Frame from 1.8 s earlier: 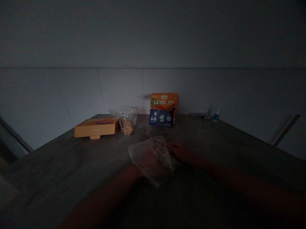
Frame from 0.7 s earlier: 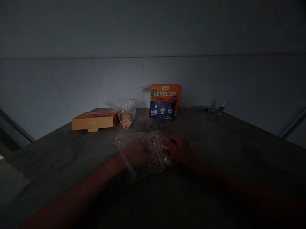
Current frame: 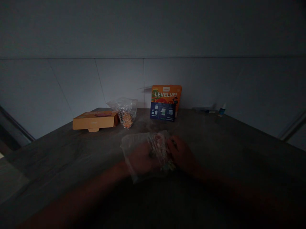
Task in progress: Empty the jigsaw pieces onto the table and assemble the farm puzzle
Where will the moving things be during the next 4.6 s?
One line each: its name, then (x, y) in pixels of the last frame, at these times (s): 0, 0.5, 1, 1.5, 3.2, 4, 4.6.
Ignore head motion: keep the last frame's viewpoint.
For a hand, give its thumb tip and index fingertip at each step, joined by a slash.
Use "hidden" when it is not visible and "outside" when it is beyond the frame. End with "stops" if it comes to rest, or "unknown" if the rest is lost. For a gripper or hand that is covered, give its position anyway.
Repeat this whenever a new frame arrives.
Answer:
clear plastic bag: (147, 155) (149, 151) (149, 154) (150, 156) (159, 150) (163, 147) (159, 146)
pile of colorful jigsaw pieces: (163, 159) (161, 156) (161, 161) (162, 165) (151, 157) (154, 160) (154, 162)
left hand: (166, 159)/(168, 152) (162, 156)/(161, 137) (163, 154)/(164, 143) (168, 158)/(170, 146) (155, 149)/(156, 144) (157, 159)/(160, 142) (153, 160)/(156, 143)
right hand: (168, 140)/(170, 147) (171, 135)/(172, 142) (169, 138)/(170, 144) (168, 140)/(170, 147) (175, 135)/(172, 136) (173, 143)/(169, 127) (172, 142)/(169, 128)

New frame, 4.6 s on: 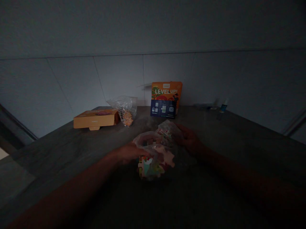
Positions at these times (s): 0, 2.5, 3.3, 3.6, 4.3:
clear plastic bag: (159, 144) (201, 119) stops
pile of colorful jigsaw pieces: (155, 159) (158, 157) (155, 157) (156, 157) (160, 153)
left hand: (153, 158)/(157, 140) (148, 136)/(145, 134) (155, 147)/(158, 137) (157, 148)/(158, 135) (157, 174)/(163, 139)
right hand: (173, 139)/(169, 125) (207, 122)/(220, 114) (164, 169)/(158, 142) (164, 163)/(159, 139) (166, 153)/(164, 137)

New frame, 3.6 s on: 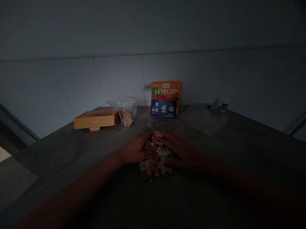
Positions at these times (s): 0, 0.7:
left hand: (156, 148)/(158, 134) (158, 174)/(163, 138)
right hand: (165, 163)/(159, 139) (166, 153)/(164, 137)

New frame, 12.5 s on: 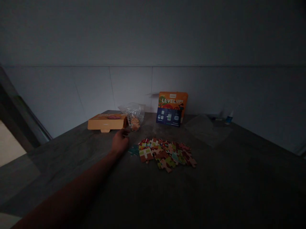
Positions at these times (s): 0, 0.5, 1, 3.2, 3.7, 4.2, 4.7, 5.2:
pile of colorful jigsaw pieces: (165, 153) (165, 153) (165, 153) (165, 153) (165, 153) (165, 153) (163, 155) (161, 144)
left hand: (126, 139)/(129, 133) (127, 140)/(130, 134) (132, 137)/(132, 137) (153, 157)/(151, 140) (152, 154)/(153, 140) (148, 148)/(150, 140) (147, 152)/(149, 142) (156, 153)/(161, 139)

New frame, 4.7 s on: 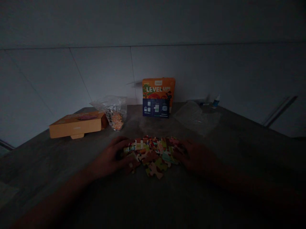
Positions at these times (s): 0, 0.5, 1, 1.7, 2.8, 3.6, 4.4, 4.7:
pile of colorful jigsaw pieces: (152, 155) (149, 142) (148, 147) (149, 149) (149, 150) (151, 152) (146, 172) (146, 172)
puzzle picture card with blue back: (156, 107) (156, 107) (156, 107) (156, 107) (156, 107) (155, 108) (152, 132) (152, 137)
left hand: (132, 157)/(135, 143) (144, 153)/(148, 136) (150, 165)/(155, 143) (156, 170)/(156, 156) (141, 140)/(137, 133) (143, 143)/(142, 134) (142, 135)/(142, 137) (135, 133)/(136, 134)
right hand: (175, 152)/(179, 149) (158, 142)/(164, 141) (159, 149)/(155, 142) (159, 152)/(153, 146) (155, 169)/(148, 160) (165, 108)/(165, 108) (174, 137)/(178, 124) (169, 139)/(166, 137)

